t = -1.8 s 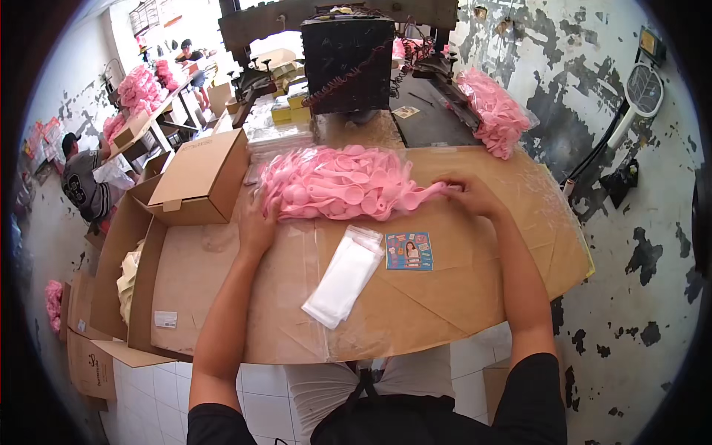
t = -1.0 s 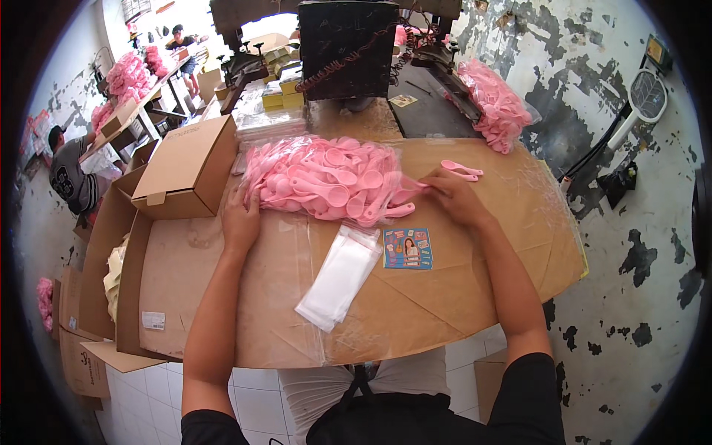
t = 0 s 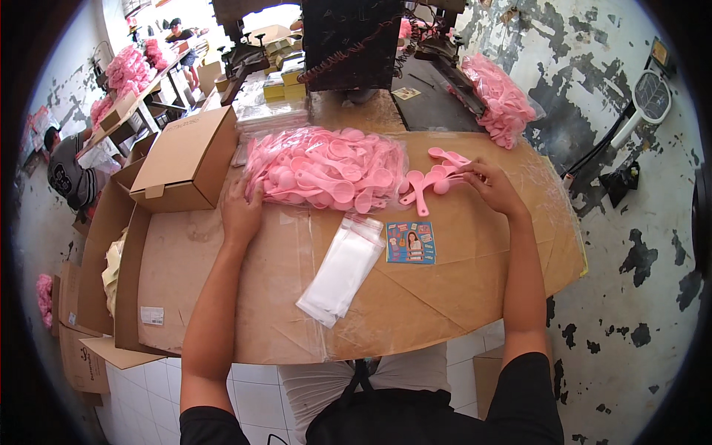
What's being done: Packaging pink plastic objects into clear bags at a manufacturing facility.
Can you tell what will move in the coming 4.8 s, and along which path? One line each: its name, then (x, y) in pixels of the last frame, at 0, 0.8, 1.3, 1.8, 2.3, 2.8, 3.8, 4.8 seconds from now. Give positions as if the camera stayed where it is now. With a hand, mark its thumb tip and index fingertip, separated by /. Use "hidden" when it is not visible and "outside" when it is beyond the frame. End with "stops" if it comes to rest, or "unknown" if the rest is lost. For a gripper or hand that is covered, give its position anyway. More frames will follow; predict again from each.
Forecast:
pink plastic scoop: (418, 191) (424, 201) (452, 179) hidden hidden hidden hidden hidden
right hand: (466, 178)/(459, 173) (423, 203)/(418, 187) (404, 195)/(405, 176) (456, 169)/(454, 155) (416, 186)/(411, 176) (437, 174)/(435, 170) (451, 171)/(455, 165) (437, 180)/(429, 165)

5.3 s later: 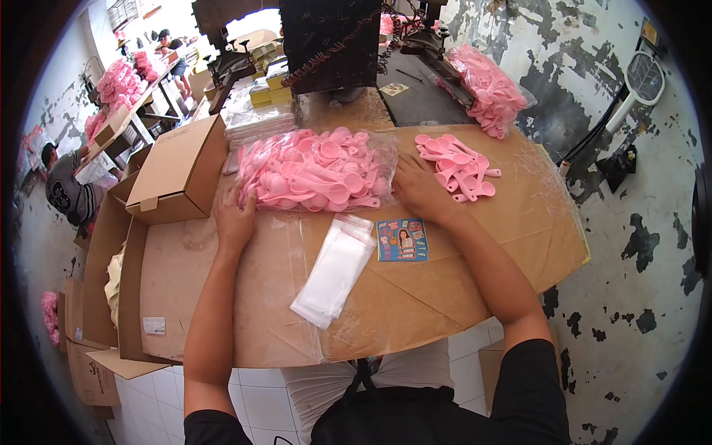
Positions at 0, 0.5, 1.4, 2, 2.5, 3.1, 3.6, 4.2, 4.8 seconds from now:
right hand: (395, 182)/(387, 168) (417, 173)/(418, 164) (411, 177)/(400, 162) (445, 166)/(439, 154) (397, 203)/(390, 190) (467, 146)/(461, 130) (390, 171)/(386, 159) (426, 169)/(419, 154) (397, 173)/(381, 158)

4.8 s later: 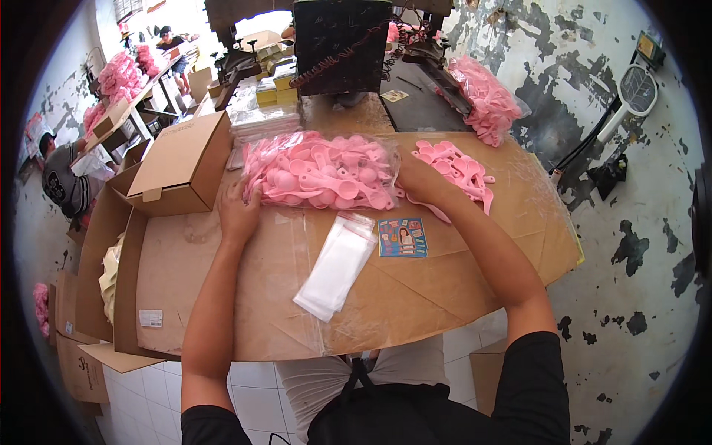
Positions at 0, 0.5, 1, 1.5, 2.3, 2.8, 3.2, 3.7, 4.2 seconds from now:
pink plastic scoop: hidden hidden hidden hidden (395, 198) (409, 201) (409, 201) (398, 200) (428, 203)
right hand: (397, 176)/(383, 161) (418, 170)/(419, 164) (454, 178)/(451, 168) (429, 183)/(426, 166) (400, 197)/(398, 189) (446, 161)/(443, 154) (445, 158)/(445, 151) (394, 186)/(392, 182) (427, 197)/(426, 192)

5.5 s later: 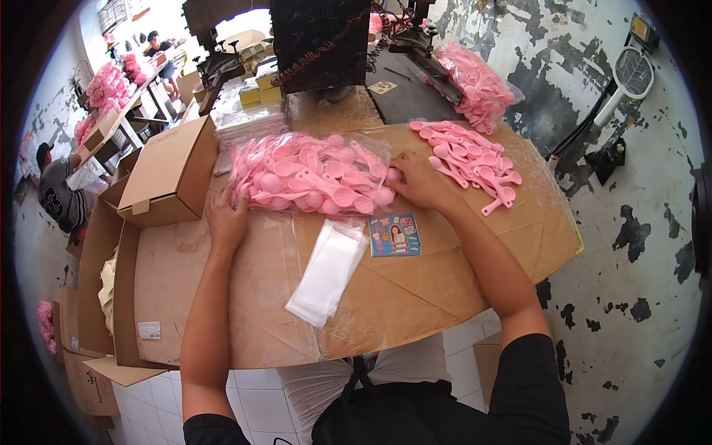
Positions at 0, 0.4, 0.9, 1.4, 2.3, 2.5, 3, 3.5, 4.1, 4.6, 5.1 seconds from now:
right hand: (390, 183)/(390, 167) (402, 175)/(401, 155) (405, 172)/(400, 154) (388, 171)/(389, 159) (381, 185)/(383, 177) (389, 176)/(391, 169) (449, 150)/(451, 136) (390, 185)/(382, 166) (429, 159)/(419, 147) (408, 195)/(400, 178) (430, 189)/(424, 172)

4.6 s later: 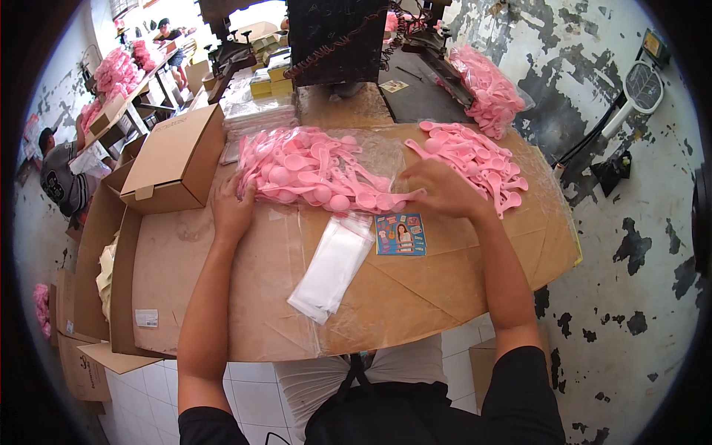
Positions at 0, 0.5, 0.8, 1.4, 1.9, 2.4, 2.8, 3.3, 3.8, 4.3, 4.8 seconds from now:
clear bag of pink scoops: (317, 169) (316, 168) (315, 168) (315, 167) (316, 168) (314, 169) (314, 168) (315, 168) (300, 169) (289, 178) (290, 178)
pink plastic scoop: hidden hidden hidden hidden hidden hidden hidden hidden (362, 204) (362, 204) (349, 213)
right hand: (417, 194)/(409, 177) (438, 190)/(433, 173) (441, 171)/(438, 147) (399, 193)/(399, 184) (451, 163)/(445, 155) (389, 199)/(371, 185) (443, 165)/(435, 144) (373, 190)/(363, 163) (425, 166)/(419, 156) (431, 163)/(427, 146) (385, 201)/(379, 190)

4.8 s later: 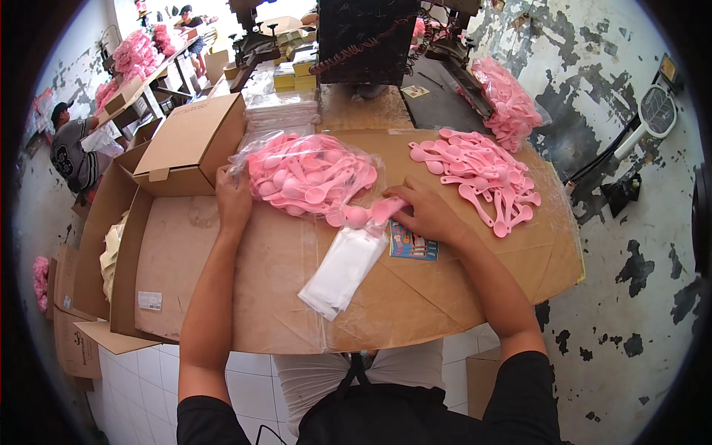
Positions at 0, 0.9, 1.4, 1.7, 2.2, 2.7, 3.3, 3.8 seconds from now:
pink plastic scoop: hidden (393, 196) (424, 192) hidden hidden hidden hidden hidden
pink plastic scoop: hidden hidden (372, 191) (372, 191) (371, 192) (400, 163) hidden hidden
right hand: (401, 205)/(396, 193) (484, 164)/(487, 144) (431, 191)/(418, 179) (434, 185)/(426, 165) (383, 202)/(375, 181) (422, 167)/(417, 162) (381, 200)/(373, 184) (383, 199)/(379, 181)

